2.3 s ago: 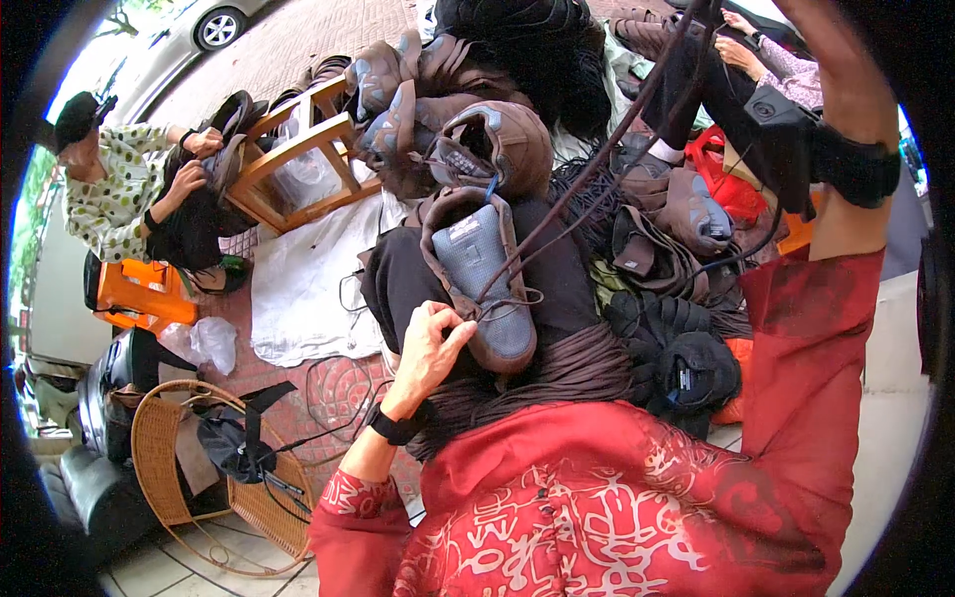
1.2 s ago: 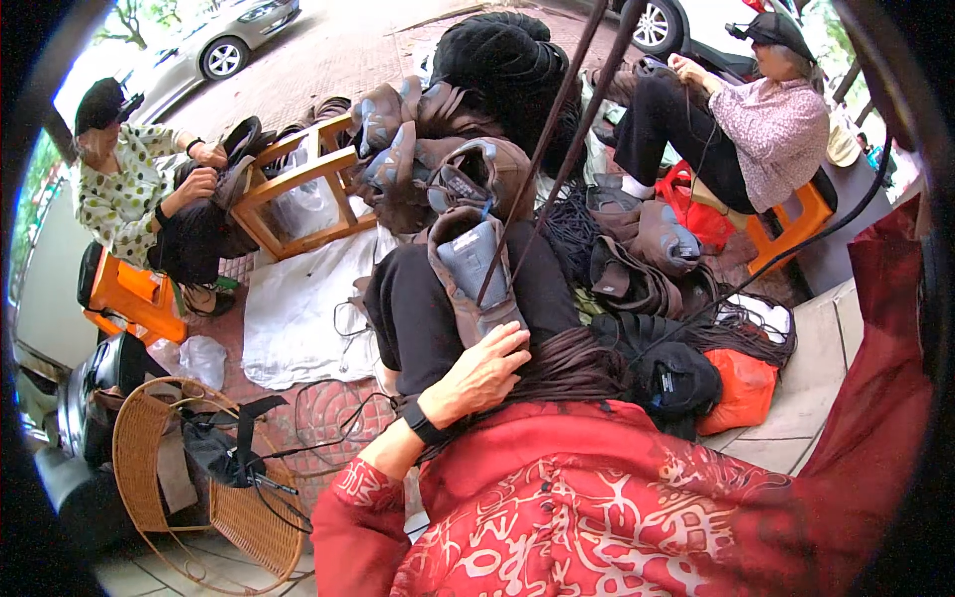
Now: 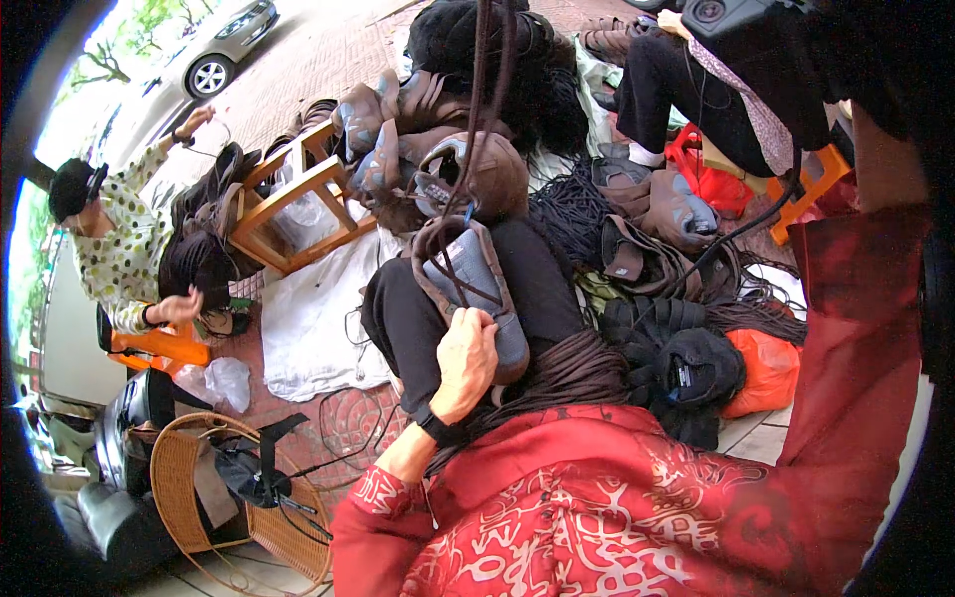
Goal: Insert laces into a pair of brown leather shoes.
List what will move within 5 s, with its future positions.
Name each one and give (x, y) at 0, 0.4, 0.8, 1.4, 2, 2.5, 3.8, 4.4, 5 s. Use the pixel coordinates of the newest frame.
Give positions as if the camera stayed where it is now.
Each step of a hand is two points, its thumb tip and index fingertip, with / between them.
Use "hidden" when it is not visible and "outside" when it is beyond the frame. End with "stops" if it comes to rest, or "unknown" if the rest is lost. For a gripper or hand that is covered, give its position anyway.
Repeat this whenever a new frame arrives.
dark brown shoelace: (455, 257) (492, 240) (479, 253) (481, 251) (499, 268) (474, 311) (480, 325) (478, 307) (492, 312)
left hand: (494, 327)/(486, 325) (497, 316)/(491, 312) (516, 355)/(522, 339) (514, 370)/(520, 342) (521, 345)/(502, 288) (257, 380)/(273, 391) (237, 463)/(234, 450) (190, 416)/(188, 404) (470, 284)/(475, 280)

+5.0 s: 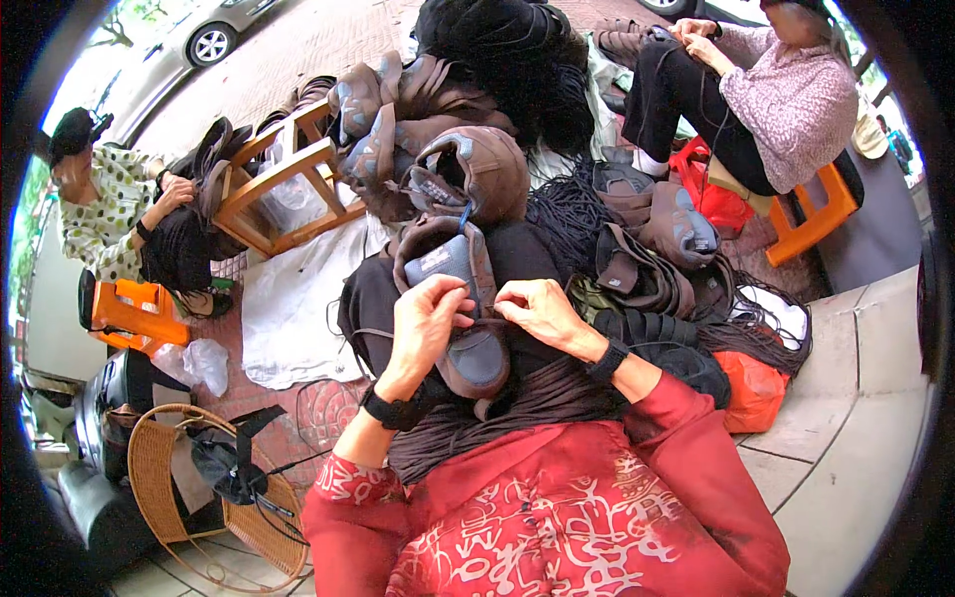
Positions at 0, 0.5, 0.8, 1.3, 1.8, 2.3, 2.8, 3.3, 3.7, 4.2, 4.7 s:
dark brown shoelace: (480, 321) (474, 323) (449, 342) (447, 337) (461, 324) (468, 330) (469, 332) (480, 315) (497, 306) (460, 312) (466, 313)
left hand: (460, 291)/(466, 286) (450, 300)/(454, 292) (436, 339)/(440, 338) (440, 332)/(433, 332) (438, 333)/(432, 329) (437, 354)/(440, 348) (439, 326)/(437, 327) (464, 328)/(463, 319) (486, 306)/(489, 299) (279, 350)/(269, 333) (442, 325)/(419, 306)
right hand: (499, 306)/(499, 306) (497, 309)/(501, 302) (464, 328)/(460, 315) (461, 332)/(449, 323) (511, 237)/(515, 230) (482, 292)/(478, 280) (479, 279)/(471, 262) (505, 290)/(486, 266) (503, 302)/(495, 276) (496, 293)/(485, 273) (497, 315)/(509, 306)

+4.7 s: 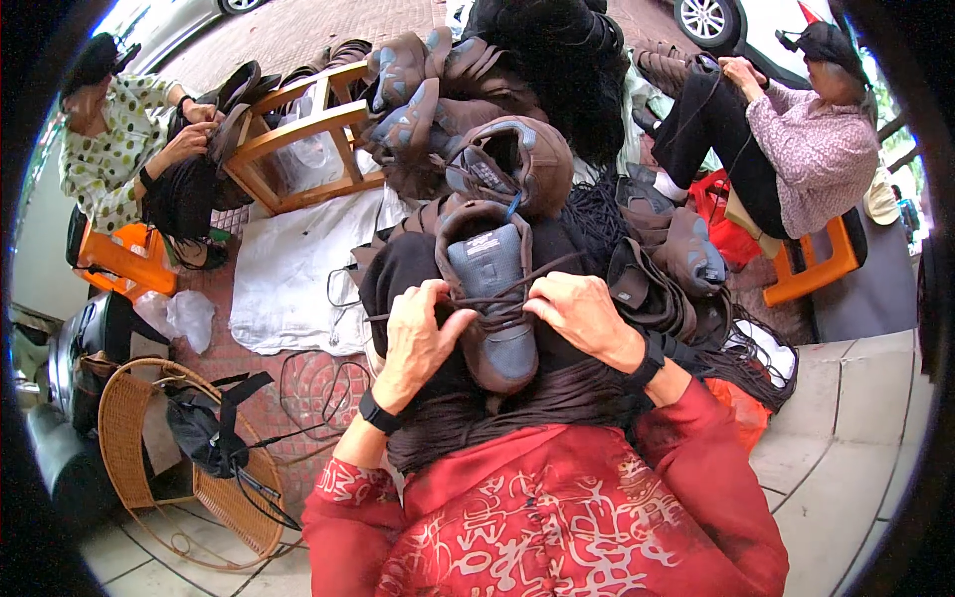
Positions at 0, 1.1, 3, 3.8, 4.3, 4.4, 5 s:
dark brown shoelace: (495, 304) (486, 308) (495, 305) (504, 313) (473, 322) stops
left hand: (467, 313)/(446, 290) (277, 318)/(264, 303) (193, 354)/(193, 342) (509, 278)/(512, 280) (453, 314)/(457, 311) (455, 314)/(459, 314) (454, 310)/(450, 305)
right hand: (528, 311)/(540, 304) (542, 313)/(536, 296) (683, 276)/(681, 263) (525, 288)/(526, 287) (489, 305)/(486, 289) (483, 310)/(478, 293) (472, 300)/(471, 295)

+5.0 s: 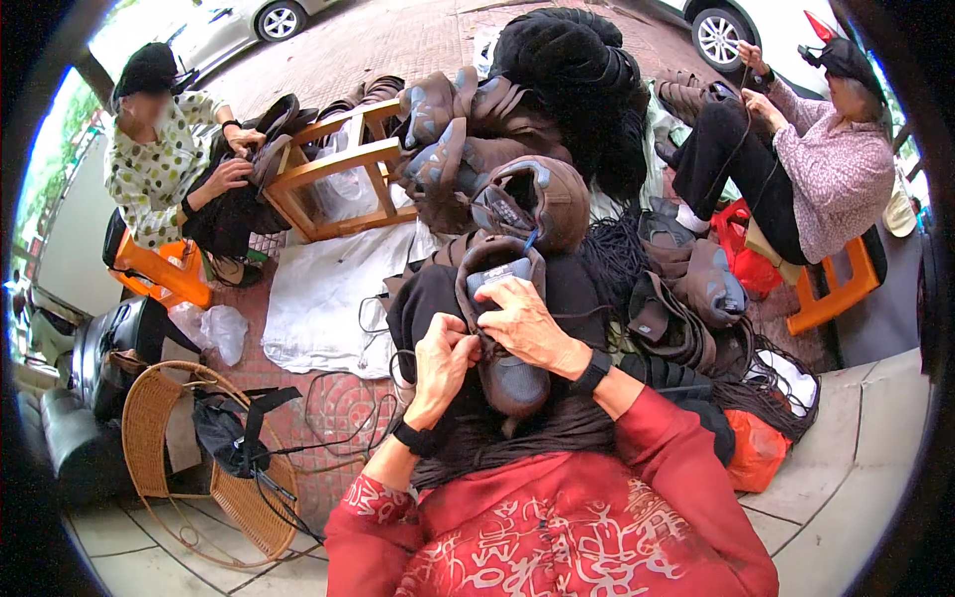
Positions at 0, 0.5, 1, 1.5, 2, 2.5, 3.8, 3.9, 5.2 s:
dark brown shoelace: (494, 349) (527, 312) (512, 334) (501, 329) stops
left hand: (474, 338)/(470, 333) (521, 323)/(524, 313) (478, 328)/(476, 326) (410, 330)/(405, 300) (464, 326)/(455, 312) (439, 328)/(427, 320) (337, 320)/(326, 309) (349, 321)/(338, 307) (481, 329)/(470, 328)
right hand: (491, 329)/(490, 325) (547, 295)/(547, 306) (587, 248)/(583, 262) (570, 354)/(574, 301) (590, 313)/(590, 299) (601, 306)/(592, 322) (548, 290)/(550, 285) (561, 281)/(566, 279) (536, 317)/(538, 309)

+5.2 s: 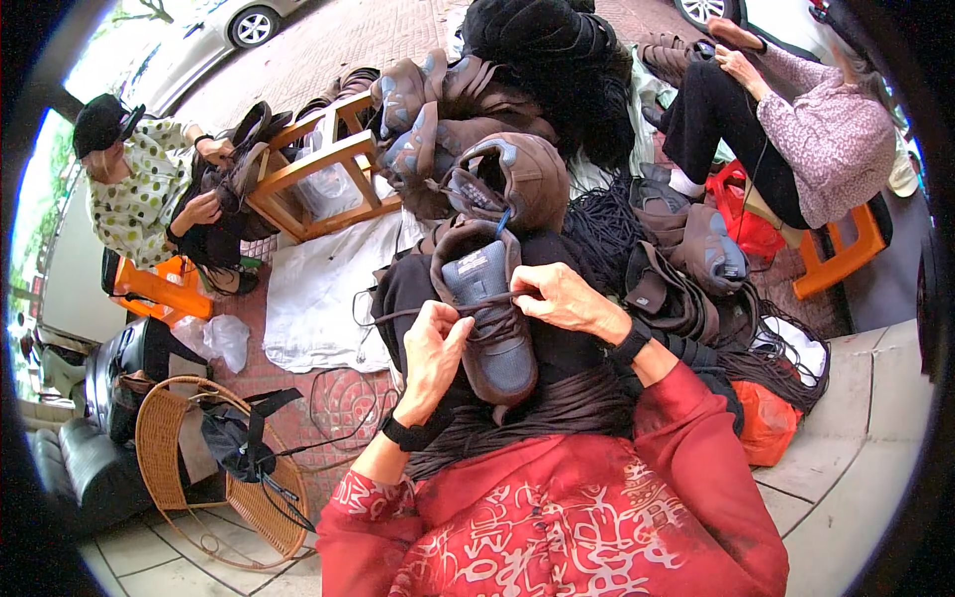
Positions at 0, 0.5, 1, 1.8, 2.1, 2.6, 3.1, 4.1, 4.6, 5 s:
brown and blue-grey shoe upper: (486, 310) (486, 311) (483, 312) (484, 313) (485, 311) (485, 313) (483, 321) (481, 309) (495, 308) (470, 272)
dark brown shoelace: (489, 312) (490, 314) (488, 315) (487, 323) (488, 321) (491, 320) (486, 327) (485, 317) (496, 311) (482, 293)
left hand: (464, 316)/(453, 316) (470, 327)/(458, 322) (452, 336)/(444, 332) (456, 327)/(460, 304) (459, 326)/(464, 301) (465, 325)/(467, 306) (328, 377)/(328, 365) (320, 300)/(310, 288) (440, 267)/(447, 256) (486, 280)/(495, 283)
right hand: (519, 300)/(521, 291) (513, 305)/(521, 295) (505, 298)/(517, 300) (507, 303)/(519, 290) (510, 303)/(521, 292) (506, 289)/(520, 299) (683, 227)/(690, 224) (565, 254)/(564, 246) (532, 288)/(529, 288) (503, 286)/(507, 283)

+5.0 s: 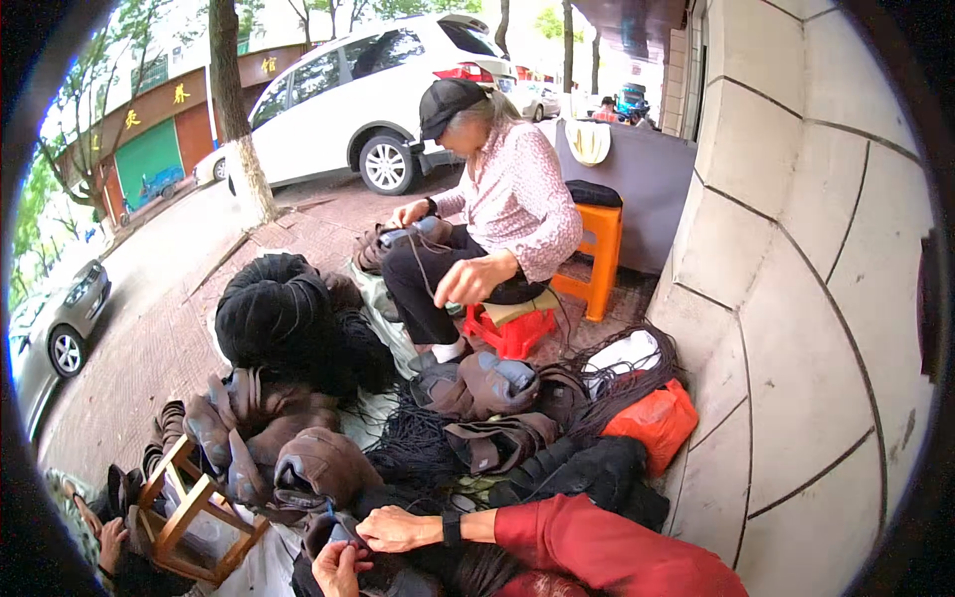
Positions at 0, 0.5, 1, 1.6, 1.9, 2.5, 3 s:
brown and blue-grey shoe upper: (340, 549) (384, 561) (381, 563) (371, 562) (385, 553) (368, 548) (368, 542)
dark brown shoelace: (360, 557) (389, 545) (388, 579) (374, 580) (396, 572) (384, 572) (388, 569)
left hand: (351, 549)/(359, 546) (368, 540)/(374, 544) (371, 582)/(376, 582) (362, 584)/(363, 584) (375, 575)/(373, 577) (374, 573)/(375, 574) (384, 574)/(385, 576)
right hand: (370, 542)/(372, 537) (388, 533)/(393, 532) (374, 567)/(359, 560) (376, 575)/(354, 568) (392, 570)/(371, 563) stops

